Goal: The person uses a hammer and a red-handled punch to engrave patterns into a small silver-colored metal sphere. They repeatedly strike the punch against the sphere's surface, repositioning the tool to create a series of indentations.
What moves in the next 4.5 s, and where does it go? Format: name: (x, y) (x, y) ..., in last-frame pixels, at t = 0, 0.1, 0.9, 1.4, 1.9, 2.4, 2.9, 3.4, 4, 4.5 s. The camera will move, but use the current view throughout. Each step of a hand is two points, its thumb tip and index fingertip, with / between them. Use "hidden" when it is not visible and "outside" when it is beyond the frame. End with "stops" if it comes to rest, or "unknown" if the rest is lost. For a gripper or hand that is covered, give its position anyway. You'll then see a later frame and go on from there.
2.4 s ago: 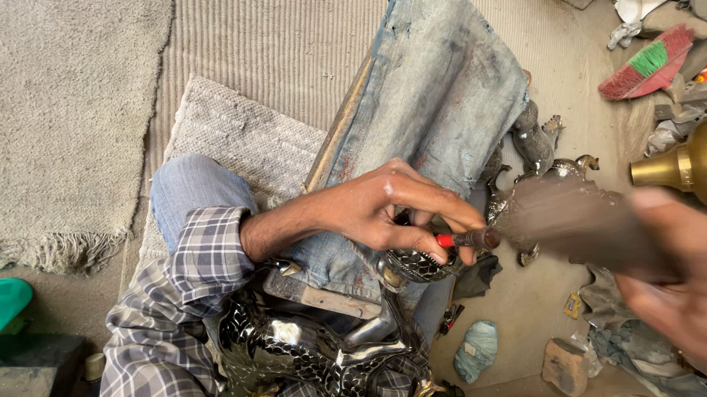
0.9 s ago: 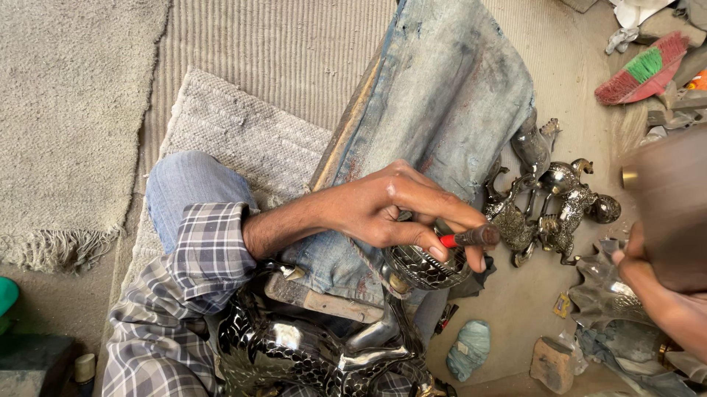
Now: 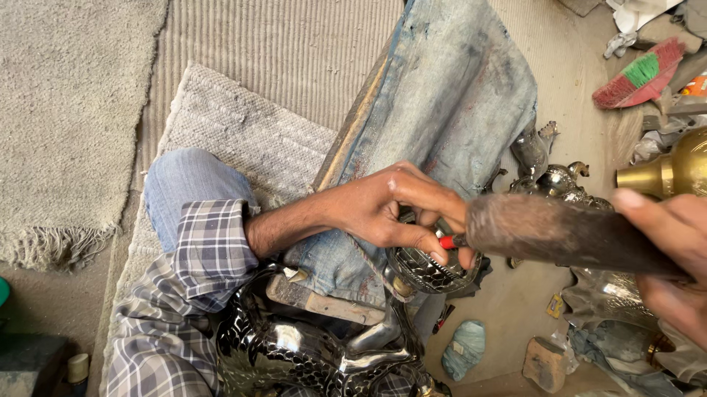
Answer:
red-handled metal punch: (454, 241) (465, 239) (470, 229) (455, 233) (461, 229) (427, 215) (404, 160) (407, 193) (405, 208) (399, 209)
dark wooden mallet: (569, 235) (621, 219) (659, 176) (577, 216) (646, 174) (546, 221) (473, 276) (440, 239) (499, 257) (435, 212)
left hand: (439, 258)/(478, 226) (439, 257)/(479, 223) (444, 249)/(480, 220) (440, 252)/(476, 223) (434, 248)/(471, 219) (420, 233)/(442, 215) (394, 195)/(422, 144) (383, 217)/(432, 179) (375, 217)/(431, 193) (377, 223)/(427, 196)
right hand: (611, 249)/(618, 215) (612, 253)/(619, 219) (629, 238)/(633, 205) (633, 240)/(636, 211) (634, 246)/(627, 194) (614, 249)/(613, 204) (418, 266)/(460, 245) (394, 269)/(416, 252) (467, 256)/(481, 247) (440, 248)/(475, 217)

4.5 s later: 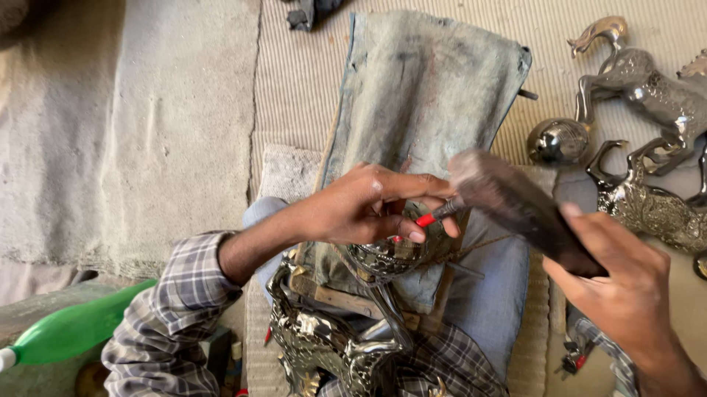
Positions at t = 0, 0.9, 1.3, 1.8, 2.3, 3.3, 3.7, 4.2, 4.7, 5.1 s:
red-handled metal punch: (439, 213) (444, 210) (447, 210) (449, 208) (451, 208) (454, 205) (454, 205) (457, 202) stops
dark wooden mallet: (527, 212) (534, 206) (543, 194) (579, 187) (590, 184) (580, 177) (567, 184) (613, 150) (595, 161) (614, 150)
left hand: (422, 231)/(464, 194) (420, 222)/(465, 189) (427, 231)/(468, 190) (427, 232)/(467, 185) (430, 233)/(470, 183) (435, 233)/(471, 183) (438, 234)/(477, 184) (437, 231)/(473, 183) stops
right hand: (549, 255)/(583, 208) (553, 246)/(577, 193) (559, 246)/(575, 177) (572, 245)/(592, 163) (592, 245)/(596, 173) (603, 234)/(611, 155) (608, 231)/(614, 139) (614, 225)/(627, 114) (632, 215)/(622, 129) (642, 210)/(625, 120)

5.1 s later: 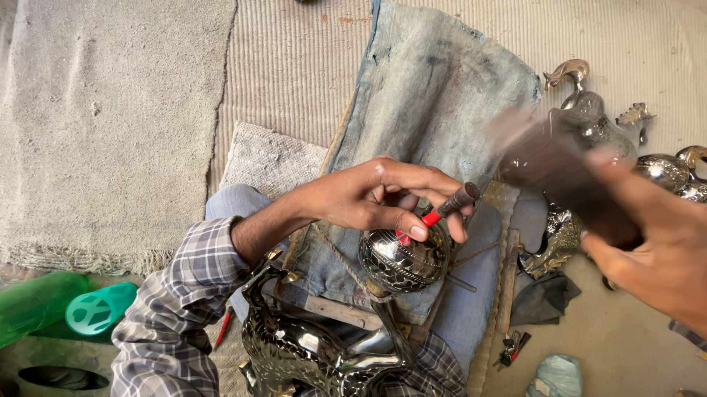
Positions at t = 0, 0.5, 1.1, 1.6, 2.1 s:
dark wooden mallet: (569, 180) (571, 174) (567, 176) (621, 120) (564, 176)
right hand: (581, 233)/(585, 156) (591, 228)/(599, 140) (602, 227)/(618, 130) (617, 228)/(637, 126) (629, 223)/(621, 137)

